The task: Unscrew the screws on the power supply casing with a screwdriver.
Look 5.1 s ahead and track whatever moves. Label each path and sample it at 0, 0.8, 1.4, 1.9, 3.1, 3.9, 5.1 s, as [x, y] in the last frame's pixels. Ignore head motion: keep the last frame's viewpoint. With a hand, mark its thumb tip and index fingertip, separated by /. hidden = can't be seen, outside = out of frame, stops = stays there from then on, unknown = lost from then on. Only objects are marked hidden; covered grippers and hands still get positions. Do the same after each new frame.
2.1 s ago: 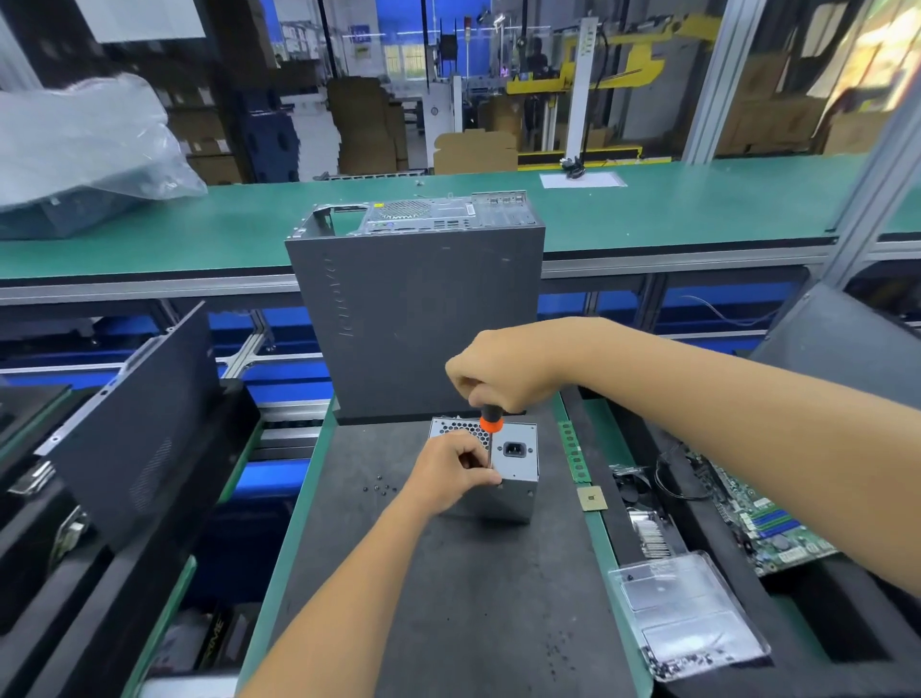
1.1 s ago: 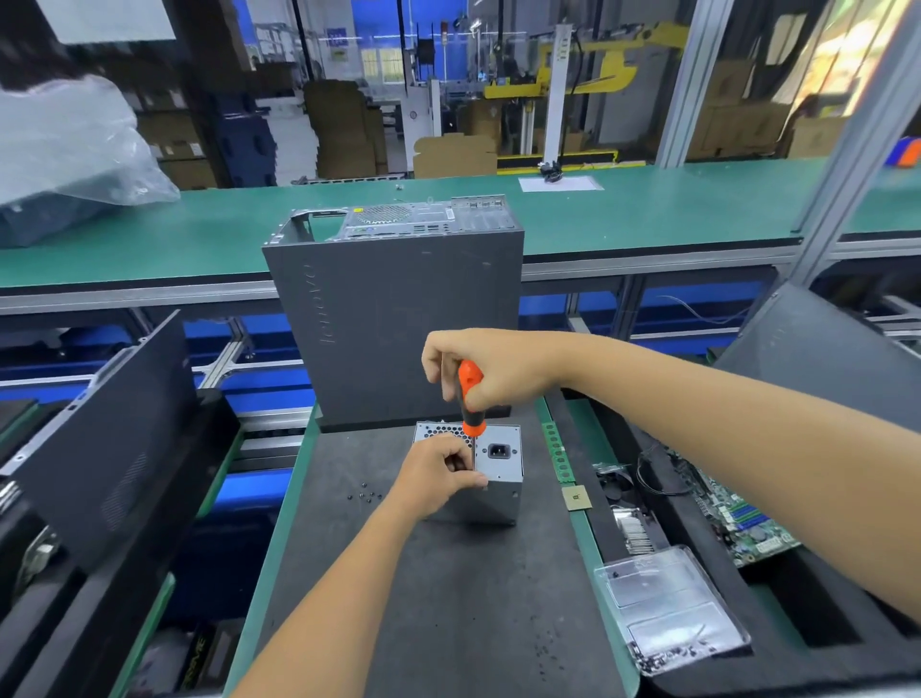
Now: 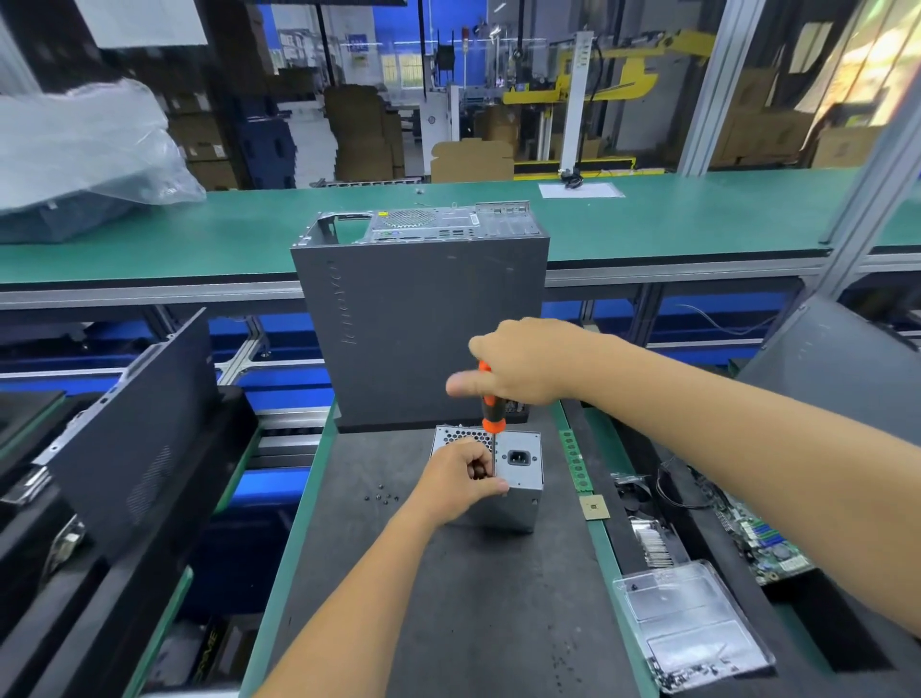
orange and black screwdriver: [494, 419] [503, 423] [498, 418] [503, 422] [434, 431] [434, 413] [516, 398]
left hand: [505, 484]/[484, 477] [503, 490]/[487, 478] [494, 489]/[493, 480] [495, 489]/[491, 478] [356, 474]/[367, 478] [353, 436]/[364, 434] [493, 447]/[503, 455]
right hand: [453, 389]/[500, 374] [474, 380]/[517, 375] [494, 403]/[492, 385] [479, 381]/[514, 384] [456, 447]/[455, 431] [445, 421]/[448, 406] [511, 373]/[528, 372]

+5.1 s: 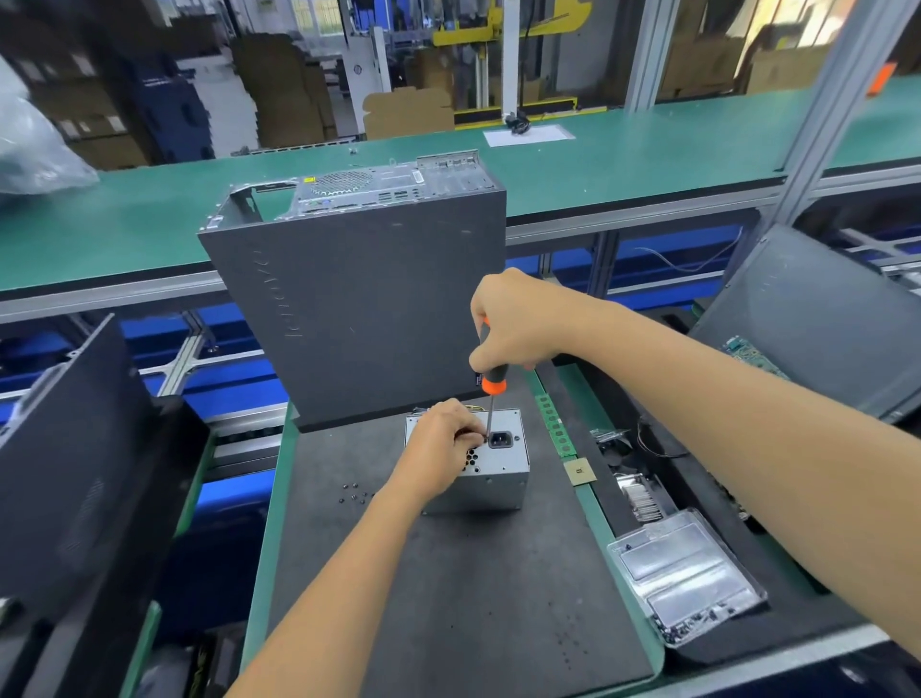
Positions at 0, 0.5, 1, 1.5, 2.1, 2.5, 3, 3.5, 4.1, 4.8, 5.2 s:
left hand: [472, 432]/[484, 440] [473, 434]/[481, 440] [477, 434]/[481, 443] [485, 435]/[489, 441] stops
right hand: [484, 355]/[503, 352] [485, 355]/[504, 355] [480, 355]/[497, 350] [461, 348]/[504, 351] [420, 329]/[485, 337] [455, 360]/[470, 349] [471, 321]/[484, 324] [487, 368]/[470, 345] [466, 323]/[481, 328] [484, 339]/[499, 340] [458, 329]/[487, 336]

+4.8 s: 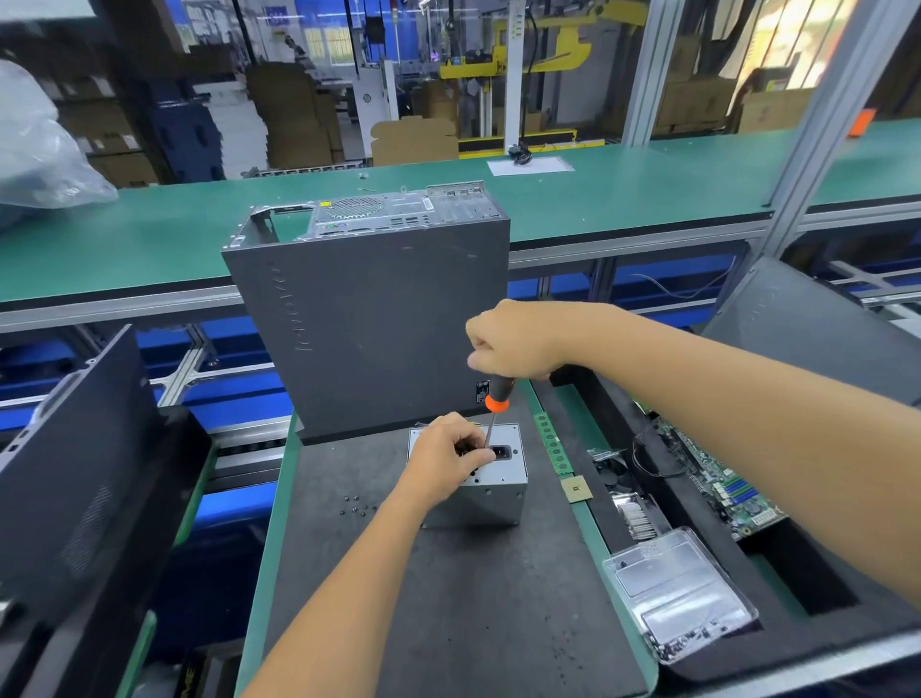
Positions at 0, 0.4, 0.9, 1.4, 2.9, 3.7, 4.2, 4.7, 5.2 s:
orange and black screwdriver: [498, 400] [491, 399] [495, 390] [510, 387] [404, 391] [364, 428] [502, 374] [541, 389] [539, 394]
left hand: [490, 453]/[482, 453] [489, 452]/[485, 459] [489, 440]/[479, 447] [492, 437]/[479, 434] [333, 483]/[339, 486] [316, 501]/[331, 494] [486, 436]/[483, 440] [518, 446]/[514, 452] [513, 446]/[508, 454]
right hand: [488, 356]/[502, 358] [465, 346]/[491, 354] [474, 345]/[490, 345] [499, 340]/[514, 339] [422, 352]/[423, 371] [377, 399]/[380, 415] [496, 341]/[513, 346] [537, 354]/[559, 343] [531, 361]/[548, 349]

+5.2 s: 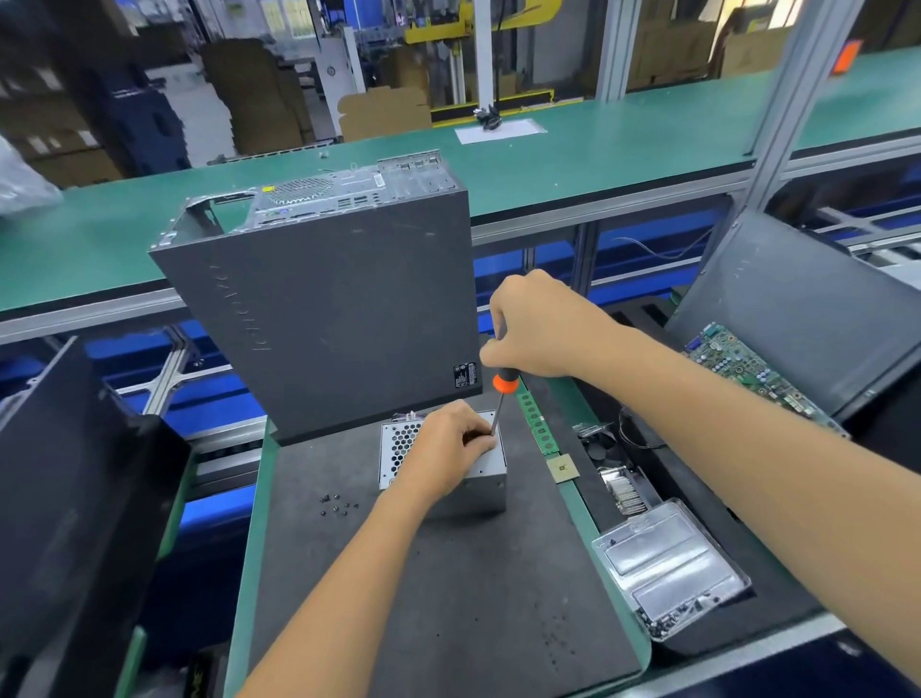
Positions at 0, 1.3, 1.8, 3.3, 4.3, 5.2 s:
orange and black screwdriver: [507, 381] [488, 389] [485, 394] [478, 385] [494, 382] [485, 381]
right hand: [495, 347]/[512, 332] [487, 376]/[478, 370] [458, 353]/[484, 351] [480, 366]/[453, 346] [463, 332]/[493, 325] [481, 367]/[472, 347]

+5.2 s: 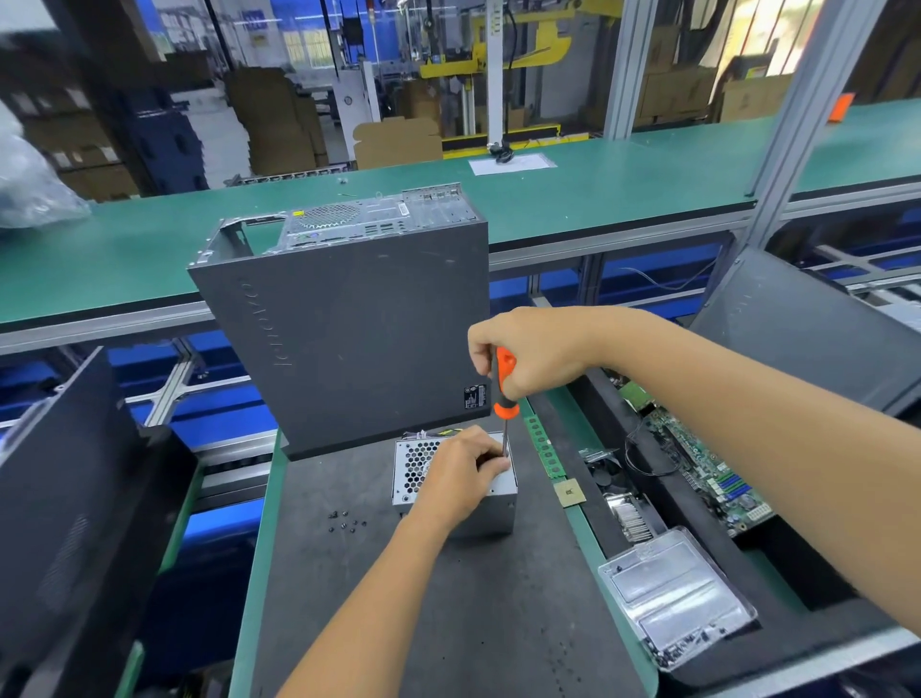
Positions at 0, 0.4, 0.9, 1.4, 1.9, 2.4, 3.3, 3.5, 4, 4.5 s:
orange and black screwdriver: [505, 402] [515, 401] [522, 395] [536, 392] [459, 407] [500, 430] [508, 499] stops
grey power supply unit: [466, 488] [466, 488] [466, 488] [466, 488] [466, 488] [466, 488] [461, 485] [461, 483] [457, 481] [474, 581]
left hand: [506, 457]/[505, 459] [505, 456]/[503, 458] [503, 453]/[502, 457] [477, 439]/[484, 447] [375, 411]/[384, 411] [333, 503]/[337, 509] [365, 506]/[359, 504] [365, 490]/[359, 502] [399, 438]/[411, 472] [410, 548]/[405, 535]
right hand: [501, 388]/[492, 369] [505, 380]/[505, 362] [507, 355]/[518, 351] [547, 384]/[549, 362] [474, 435]/[491, 426] [500, 430]/[517, 435] [516, 472]/[513, 474] [522, 469]/[520, 474] [496, 451]/[490, 456] [502, 514]/[513, 508]

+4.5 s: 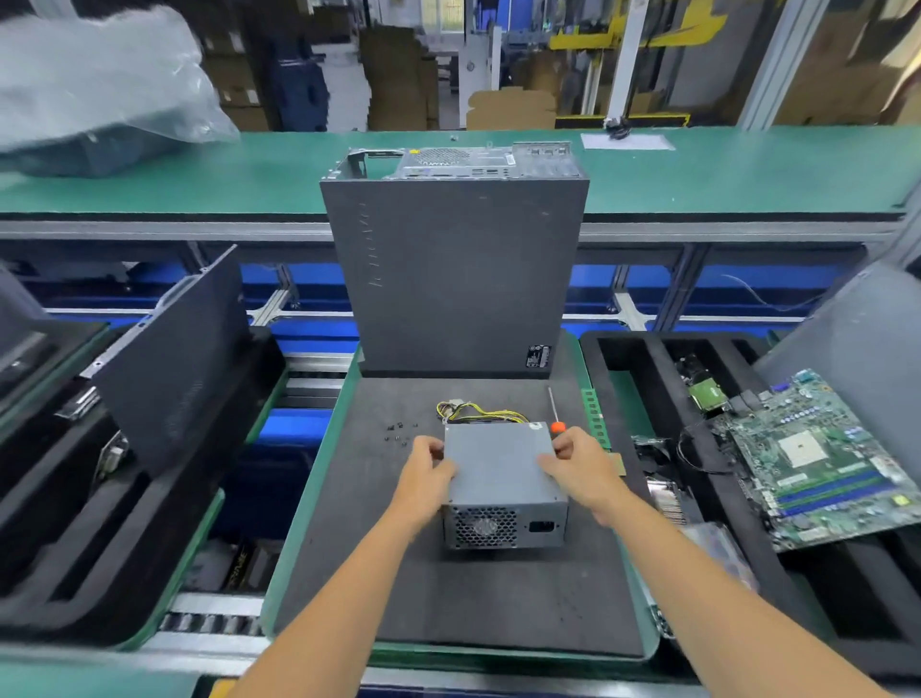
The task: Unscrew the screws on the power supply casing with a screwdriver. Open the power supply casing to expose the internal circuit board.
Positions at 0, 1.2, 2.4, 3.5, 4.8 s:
grey power supply unit: [502, 504] [504, 526] [498, 528] [492, 516] [492, 516]
grey metal power supply cover: [501, 462] [500, 481] [498, 476] [493, 431] [298, 432]
left hand: [450, 465]/[448, 454] [460, 450]/[460, 472] [475, 437]/[474, 462] [448, 376]/[466, 402] [279, 516]/[297, 491]
right hand: [540, 458]/[551, 456] [504, 451]/[517, 457] [505, 436]/[519, 454] [503, 394]/[516, 416] [349, 397]/[347, 388]

